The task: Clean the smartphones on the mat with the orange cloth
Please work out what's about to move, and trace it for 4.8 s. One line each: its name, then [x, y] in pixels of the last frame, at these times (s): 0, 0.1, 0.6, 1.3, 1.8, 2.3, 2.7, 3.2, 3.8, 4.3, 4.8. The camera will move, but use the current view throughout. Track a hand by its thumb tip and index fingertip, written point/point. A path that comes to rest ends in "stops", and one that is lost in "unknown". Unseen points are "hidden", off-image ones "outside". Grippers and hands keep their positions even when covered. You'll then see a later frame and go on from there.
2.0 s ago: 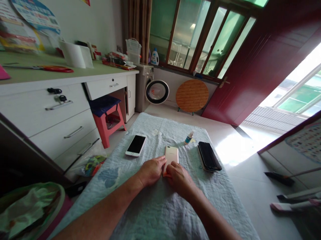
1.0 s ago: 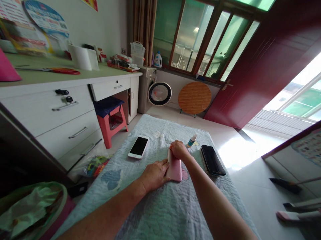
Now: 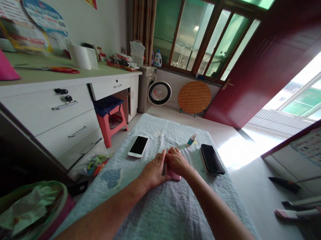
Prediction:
orange cloth: hidden hidden hidden [171, 147] [171, 154] [170, 164] [172, 155] [180, 156] [179, 184] [171, 178] [172, 177]
rose gold smartphone: [173, 169] [173, 159] [173, 166] [174, 165] [173, 164] [174, 159] [173, 164] [173, 164] stops
left hand: [169, 177]/[168, 150] [169, 176]/[167, 149] [171, 177]/[168, 149] [171, 178]/[172, 165] [169, 178]/[171, 165] [171, 176]/[169, 156] [171, 178]/[171, 160] [169, 178]/[171, 160] [169, 178]/[171, 163] [165, 167]/[171, 163] [164, 173]/[172, 164]
right hand: [166, 160]/[164, 161] [166, 168]/[164, 167] [165, 162]/[164, 164] [170, 146]/[170, 149] [179, 149]/[179, 153] [170, 173]/[168, 174] [171, 157]/[169, 161] [181, 156]/[180, 162] [180, 184]/[178, 191] [173, 177]/[172, 180] [175, 177]/[174, 181]

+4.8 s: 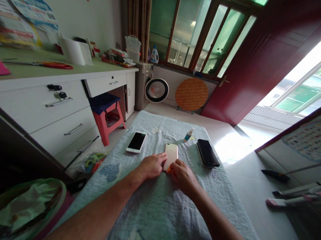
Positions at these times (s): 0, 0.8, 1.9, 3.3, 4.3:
orange cloth: [170, 171] hidden hidden [168, 164] [178, 168]
left hand: [161, 167]/[169, 158] [167, 170]/[166, 145] [166, 172]/[169, 154] stops
right hand: [173, 170]/[171, 174] [164, 165]/[163, 166] [165, 142]/[164, 144] [170, 169]/[166, 173] [179, 169]/[178, 175]

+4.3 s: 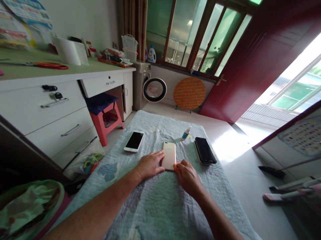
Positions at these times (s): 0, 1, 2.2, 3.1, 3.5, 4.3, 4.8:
orange cloth: [176, 166] hidden [175, 163] [170, 143] [167, 142] [165, 141] [164, 141]
left hand: [164, 170]/[166, 155] [158, 162]/[166, 154] [164, 170]/[164, 154] unknown
right hand: [177, 167]/[176, 173] [160, 167]/[158, 166] [175, 161]/[173, 163] [170, 142]/[169, 145] [168, 140]/[167, 144] [166, 147]/[163, 149] [165, 141]/[162, 143]

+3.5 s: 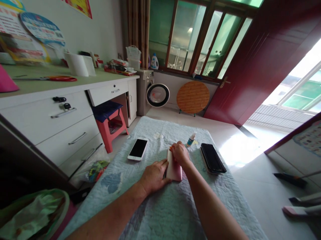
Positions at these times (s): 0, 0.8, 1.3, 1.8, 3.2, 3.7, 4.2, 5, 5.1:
orange cloth: [172, 149] [170, 148] [168, 148] [176, 151] [177, 178] [175, 160] [173, 150] [173, 172] [174, 170]
right hand: [173, 147]/[172, 151] [170, 154]/[168, 157] [169, 148]/[167, 150] [176, 150]/[174, 152] [179, 178]/[175, 180] [176, 159]/[172, 162] [173, 149]/[171, 152] [173, 176]/[168, 180] [174, 171]/[170, 174]

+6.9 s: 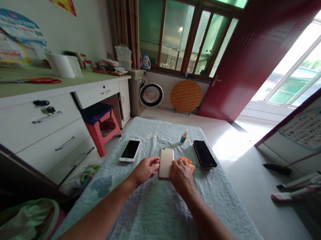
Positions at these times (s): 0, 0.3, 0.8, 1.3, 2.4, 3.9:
rose gold smartphone: [166, 163] [166, 163] [163, 159] [158, 162] [172, 155] [202, 150]
left hand: [161, 166]/[162, 160] [162, 166]/[164, 161] [163, 159]/[165, 161] [160, 157]/[160, 162] [162, 162]/[163, 157] [153, 155]/[154, 153]
right hand: [173, 166]/[172, 169] [170, 168]/[169, 169] [166, 167]/[167, 155] [160, 179]/[153, 167] [173, 166]/[177, 152] [197, 153]/[204, 147]

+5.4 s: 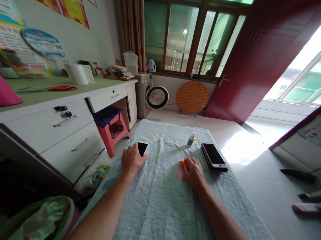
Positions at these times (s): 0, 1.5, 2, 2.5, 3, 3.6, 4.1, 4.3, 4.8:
orange cloth: [184, 163] [185, 163] [181, 160] [174, 163] [174, 169] [178, 159] [175, 176] [176, 174] [178, 162]
white smartphone: [140, 150] [167, 166] [174, 167] stops
left hand: [143, 153]/[137, 145] [165, 183]/[168, 161] [173, 183]/[174, 167] [172, 180]/[175, 169] [172, 179]/[174, 173] [171, 179]/[174, 173] [172, 178]/[174, 171] [172, 178]/[175, 171] [170, 178]/[174, 174]
right hand: [185, 164]/[183, 165] [187, 164]/[186, 164] [183, 163]/[180, 162] [175, 167]/[171, 167] [178, 175]/[173, 176] [179, 163]/[174, 159] [180, 180]/[175, 185] [180, 178]/[175, 182] [180, 164]/[176, 165]

